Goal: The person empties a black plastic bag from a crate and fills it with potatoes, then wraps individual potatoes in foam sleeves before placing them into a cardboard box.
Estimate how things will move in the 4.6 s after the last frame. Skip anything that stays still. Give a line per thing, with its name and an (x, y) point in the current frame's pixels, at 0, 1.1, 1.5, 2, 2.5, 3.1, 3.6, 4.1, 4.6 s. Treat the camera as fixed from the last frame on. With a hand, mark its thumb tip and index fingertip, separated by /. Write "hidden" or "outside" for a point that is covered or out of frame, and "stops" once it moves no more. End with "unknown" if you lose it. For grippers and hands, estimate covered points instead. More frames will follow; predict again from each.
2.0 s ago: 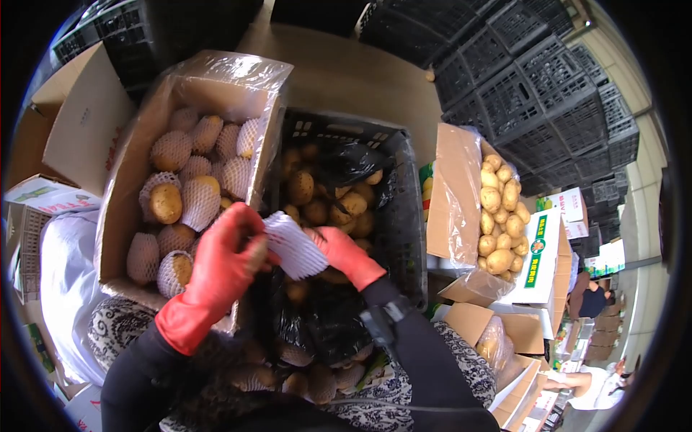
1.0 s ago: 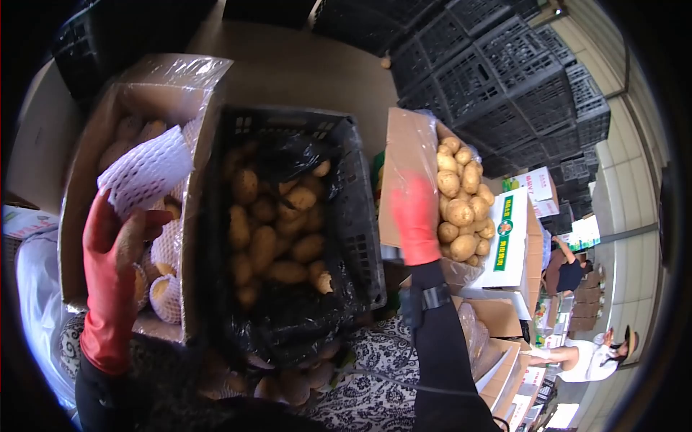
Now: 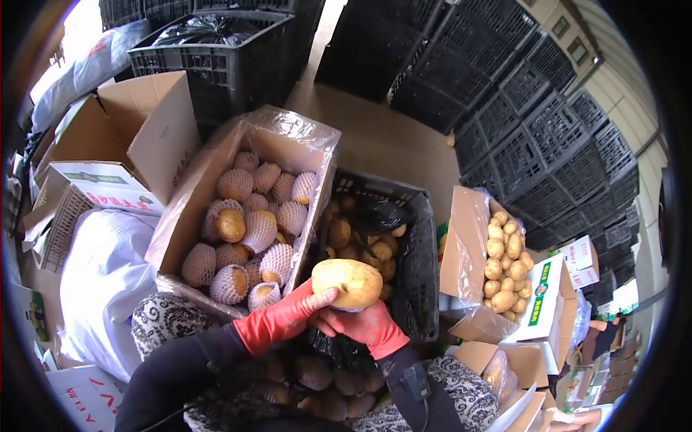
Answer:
black plastic bag: (351, 343) (363, 331) (355, 345) stops
bunch of pale purple foam sleeves: hidden hidden hidden hidden (184, 328) (195, 329) (139, 378) (365, 253) (404, 291)
white foam net sleeve: (350, 308) (286, 229) stops
large yellow potato: (347, 283) (284, 236) stops
left hand: (337, 289)/(347, 285) (305, 261)/(313, 238) (297, 248)/(303, 225) (109, 338)/(109, 324) (175, 308)/(151, 288) (188, 309)/(179, 294) (143, 376)/(137, 345) (383, 266)/(374, 225) (407, 278)/(428, 249)
right hand: (358, 282)/(333, 282) (416, 171)/(414, 166) (339, 298)/(332, 308) (320, 367)/(318, 356) (325, 393)/(324, 378) (322, 387)/(328, 375) (311, 387)/(309, 371) (356, 372)/(421, 293) (413, 285)/(414, 277)

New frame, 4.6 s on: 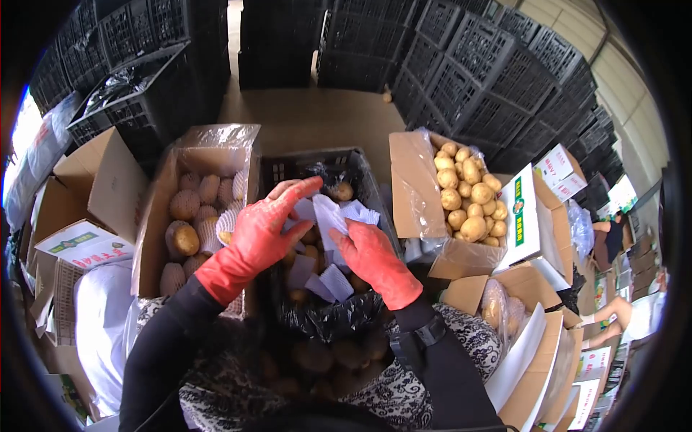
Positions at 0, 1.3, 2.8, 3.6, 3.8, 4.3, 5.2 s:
bunch of pale purple foam sleeves: (330, 243) (308, 205) stops
white foam net sleeve: hidden (278, 237) (216, 196) stops
large yellow potato: hidden (285, 255) (216, 198) stops
white foam net sleeve: hidden hidden (267, 210) (291, 205) (220, 171) (191, 178) (191, 178)
large yellow potato: hidden hidden (335, 220) (272, 214) (213, 178) (191, 178) (191, 178)
white foam net sleeve: hidden hidden hidden hidden hidden (299, 226) (265, 204)
left hand: (311, 226)/(317, 191) (265, 264)/(275, 243) (261, 212)/(263, 203) (256, 198)/(262, 201) (210, 185)/(204, 151) (229, 196)/(232, 189) (246, 213)/(248, 204)
right hand: (334, 233)/(338, 227) (295, 240)/(274, 242) (329, 222)/(337, 206) (313, 192)/(306, 195) (247, 210)/(252, 201) (301, 224)/(307, 213) (285, 211)/(299, 199)

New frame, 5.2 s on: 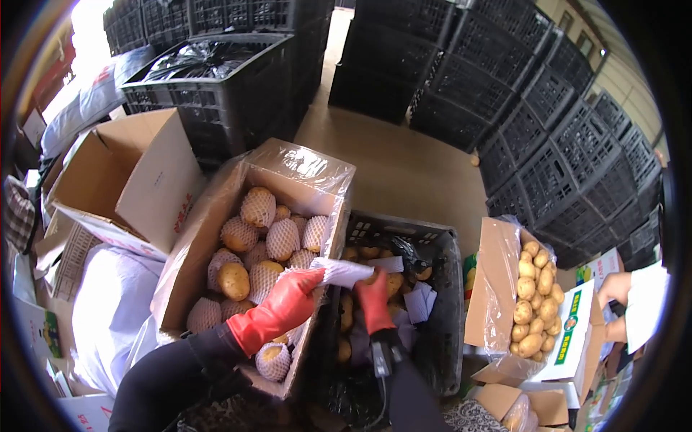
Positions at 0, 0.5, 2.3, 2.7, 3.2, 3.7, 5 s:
white foam net sleeve: (342, 272) (378, 285) (251, 245) stops
large yellow potato: hidden (366, 302) (251, 245) stops
white foam net sleeve: hidden hidden (362, 302) (337, 242) (296, 210) stops
large yellow potato: hidden hidden (376, 333) (324, 254) (283, 215) stops
white foam net sleeve: hidden hidden hidden hidden (369, 299) (364, 329) (357, 318)
left hand: (323, 288)/(328, 277) (352, 314)/(365, 298) (370, 338)/(375, 308) (329, 273)/(324, 224) (323, 271)/(331, 252) (355, 316)/(345, 306) (351, 326)/(350, 301)
right hand: (356, 276)/(374, 265) (383, 295)/(357, 290) (356, 333)/(352, 311) (371, 307)/(366, 290) (363, 314)/(375, 316) (377, 317)/(359, 330) (431, 342)/(400, 320)

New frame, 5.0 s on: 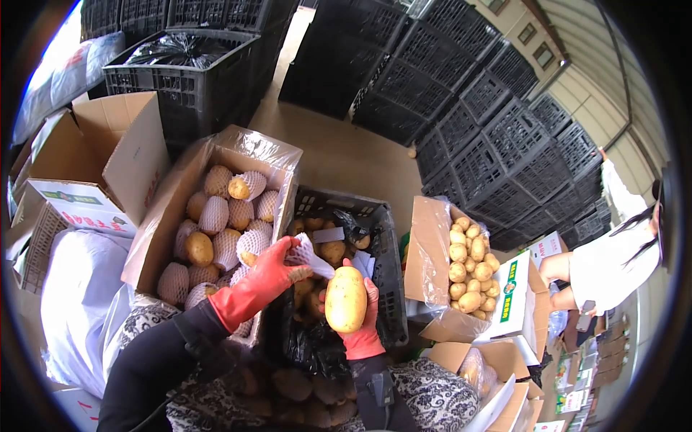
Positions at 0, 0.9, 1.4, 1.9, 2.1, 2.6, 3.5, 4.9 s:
white foam net sleeve: (309, 257) (328, 247) (261, 207) stops
large yellow potato: (346, 299) (301, 254) (260, 208) (256, 215) stops
oval yellow potato: hidden hidden hidden hidden hidden hidden (379, 253) (456, 215)
left hand: (305, 265)/(303, 246) (298, 250)/(294, 231) (261, 242)/(269, 219) (299, 272)/(313, 250) (275, 274)/(286, 250) (296, 296)/(310, 273) (313, 319)/(325, 297) (293, 302)/(301, 278)
right hand: (373, 279)/(345, 263) (335, 248)/(340, 251) (310, 305)/(321, 296) (303, 288)/(307, 268) (296, 275)/(299, 268) (302, 275)/(304, 270) (377, 262)/(376, 254) (332, 286)/(327, 279)

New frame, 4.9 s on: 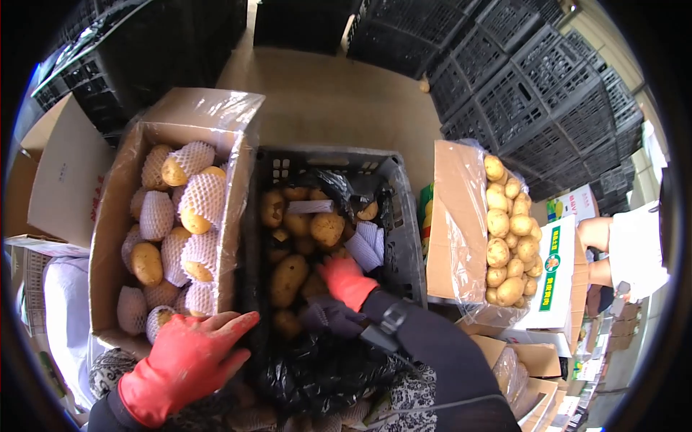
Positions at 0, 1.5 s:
left hand: (245, 357)/(253, 319) (271, 378)/(255, 347)
right hand: (329, 276)/(324, 266) (275, 398)/(268, 364)

